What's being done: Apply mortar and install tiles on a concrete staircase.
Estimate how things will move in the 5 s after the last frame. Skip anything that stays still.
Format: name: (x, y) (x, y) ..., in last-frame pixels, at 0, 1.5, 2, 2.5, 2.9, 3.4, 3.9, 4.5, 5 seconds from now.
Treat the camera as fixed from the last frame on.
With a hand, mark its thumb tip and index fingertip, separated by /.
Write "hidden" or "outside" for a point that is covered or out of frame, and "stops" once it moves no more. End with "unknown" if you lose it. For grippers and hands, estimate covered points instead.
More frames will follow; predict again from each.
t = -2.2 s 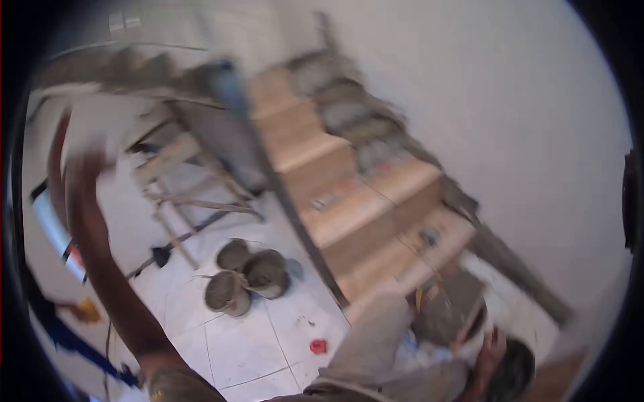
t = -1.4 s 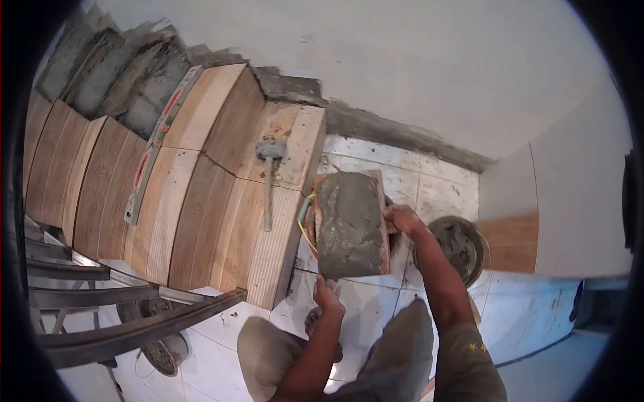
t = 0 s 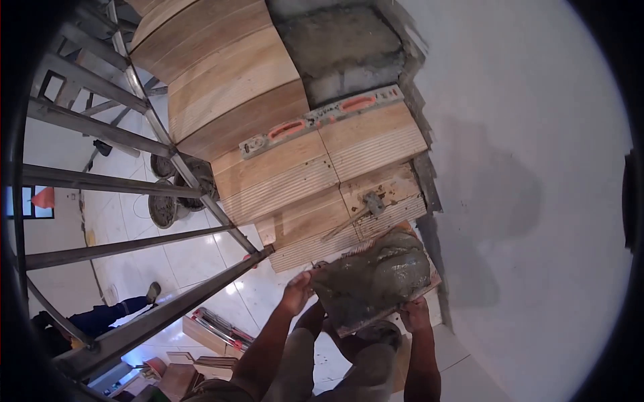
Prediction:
mortar-backed wood-look tile: (374, 278) (367, 118) (368, 116) (367, 108) (365, 98) (364, 86) (365, 76) (361, 68) (361, 70)
left hand: (306, 274)/(318, 273) (301, 131)/(307, 133) (312, 141)/(315, 139) (313, 139)/(316, 136) (309, 119)/(306, 113) (347, 110)/(345, 100) (346, 100)/(346, 90) (340, 88)/(340, 76) (342, 86)/(338, 77)
right hand: (403, 306)/(403, 290) (402, 138)/(400, 132) (408, 133)/(404, 126) (401, 115)/(399, 111) (393, 103)/(395, 101) (391, 98)/(390, 97) (386, 87)/(386, 92) (386, 80)/(389, 84) (391, 66)/(387, 57)

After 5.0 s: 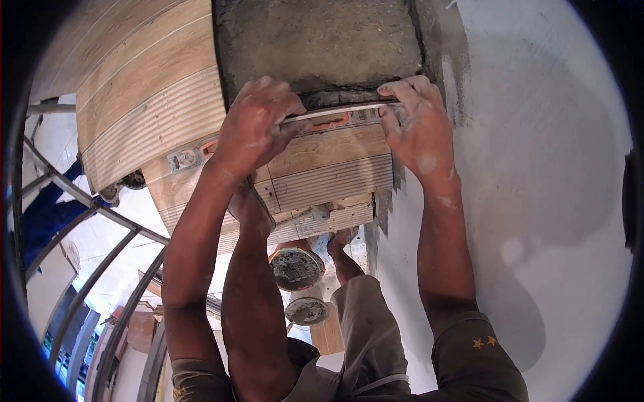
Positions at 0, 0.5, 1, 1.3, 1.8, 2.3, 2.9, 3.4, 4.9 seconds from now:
mortar-backed wood-look tile: (337, 108) (337, 108) (342, 102) (338, 104) (329, 107) (338, 108) (334, 106) (326, 106) (317, 109)
rubber mallet with wooden handle: (310, 216) (310, 216) (310, 216) (310, 216) (310, 216) (310, 216) (310, 216) (310, 216) (345, 161)
left hand: (299, 127)/(296, 112) (313, 122)/(308, 115) (317, 116)/(309, 110) (314, 115)/(305, 111) (310, 121)/(301, 110) (284, 128)/(278, 112) (260, 128)/(262, 109) (232, 136)/(239, 115) (244, 131)/(239, 118)
right hand: (388, 110)/(388, 92) (384, 108)/(393, 95) (381, 101)/(393, 91) (380, 102)/(390, 93) (379, 107)/(389, 94) (390, 135)/(399, 123) (401, 105)/(403, 90) (315, 235)/(318, 239) (347, 163)/(346, 149)

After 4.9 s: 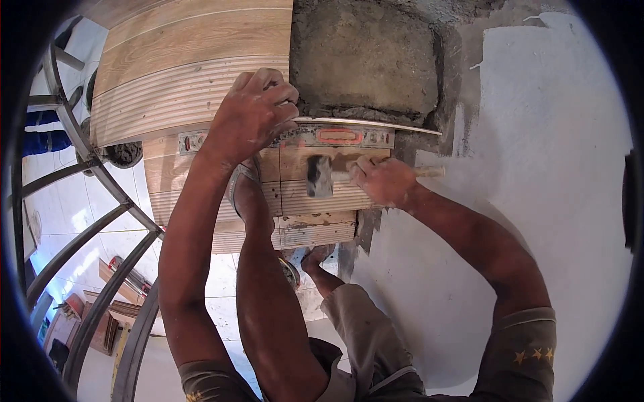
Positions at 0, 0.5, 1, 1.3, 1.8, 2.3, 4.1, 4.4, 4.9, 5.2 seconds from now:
mortar-backed wood-look tile: (362, 123) (361, 122) (364, 122) (365, 122) (364, 121) (364, 121) (360, 121) (365, 120) (387, 126) (387, 127)
rubber mallet with wooden handle: (352, 176) (386, 155) (425, 151) (424, 149) (420, 153) (401, 154) (406, 155) (361, 185) (358, 203) (360, 190)
left hand: (289, 124)/(289, 111) (292, 126)/(287, 112) (301, 128)/(290, 112) (295, 125)/(289, 112) (289, 117)/(285, 114) (290, 123)/(289, 110) (289, 126)/(289, 111) (298, 123)/(303, 104) (381, 132)/(376, 122) (380, 134)/(374, 124)
right hand: (359, 177)/(358, 165) (395, 166)/(392, 153) (433, 161)/(434, 155) (431, 159)/(428, 148) (431, 165)/(428, 160) (414, 165)/(411, 156) (411, 166)/(413, 163) (369, 193)/(376, 191) (368, 199)/(355, 203) (369, 175)/(361, 170)

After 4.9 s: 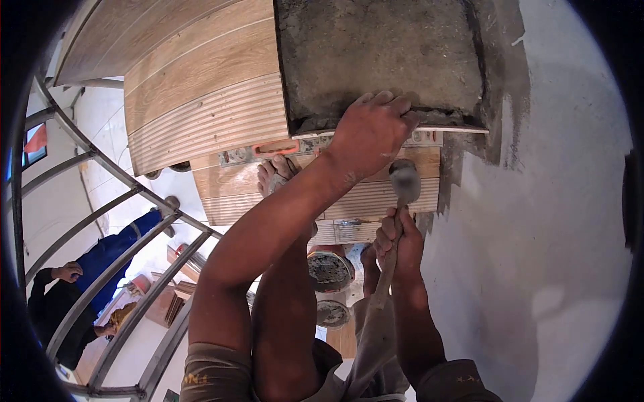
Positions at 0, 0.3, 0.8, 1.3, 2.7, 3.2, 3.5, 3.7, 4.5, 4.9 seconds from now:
rubber mallet with wooden handle: (399, 211) (398, 199) (396, 196) (399, 199) (395, 204) (390, 205) (390, 202) (391, 217) stops
right hand: (406, 209)/(391, 214) (406, 183)/(393, 181) (403, 175)/(391, 175) (405, 174)/(391, 176) (401, 176)/(386, 176) (397, 180)/(382, 181) (397, 179)/(380, 178) (398, 181)/(381, 183) stops

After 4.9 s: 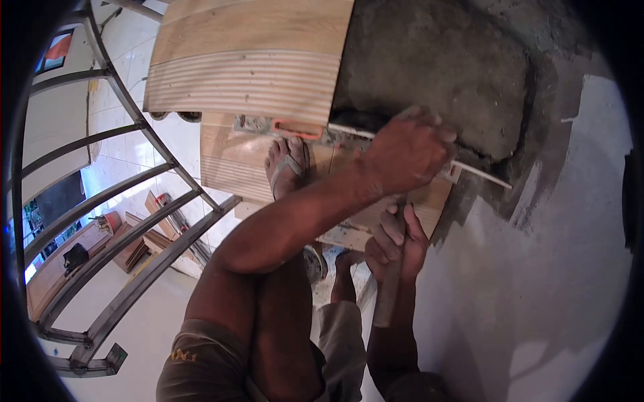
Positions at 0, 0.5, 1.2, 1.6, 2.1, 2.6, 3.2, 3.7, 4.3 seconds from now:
mortar-backed wood-look tile: (455, 164) (445, 159) (444, 158) (443, 158) (443, 158) (455, 164) (458, 164) (383, 132) (385, 133)
rubber mallet with wooden handle: (395, 236) (401, 229) (400, 213) (396, 221) (392, 223) (395, 229) (399, 234) (399, 238) (398, 240)
right hand: (412, 205)/(396, 204) (412, 206)/(401, 207) (407, 202)/(397, 202) (408, 201)/(397, 199) (405, 202)/(394, 199) (415, 202)/(399, 200) (416, 200)/(402, 200) (416, 197)/(401, 197) (406, 194)/(393, 193)

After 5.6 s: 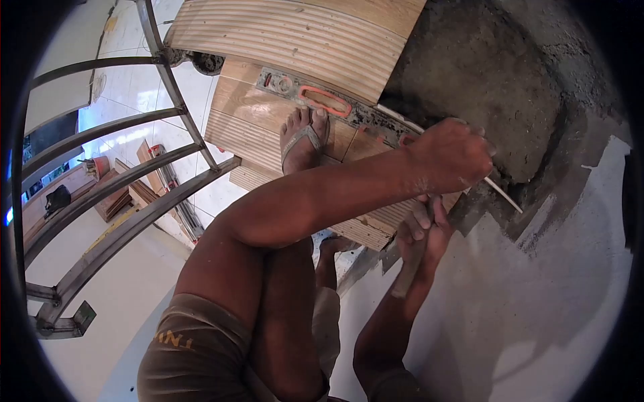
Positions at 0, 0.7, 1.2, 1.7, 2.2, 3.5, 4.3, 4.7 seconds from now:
mortar-backed wood-look tile: (417, 129) (418, 130) (411, 125) (477, 172) stops
rubber mallet with wooden handle: (422, 231) (414, 230) (412, 229) (409, 227) (401, 235) (425, 229) (416, 231) (427, 230)
right hand: (441, 199)/(425, 196) (436, 201)/(417, 197) (429, 207)/(412, 204) (417, 209)/(402, 206) (414, 217)/(398, 212) (440, 203)/(428, 199) stops

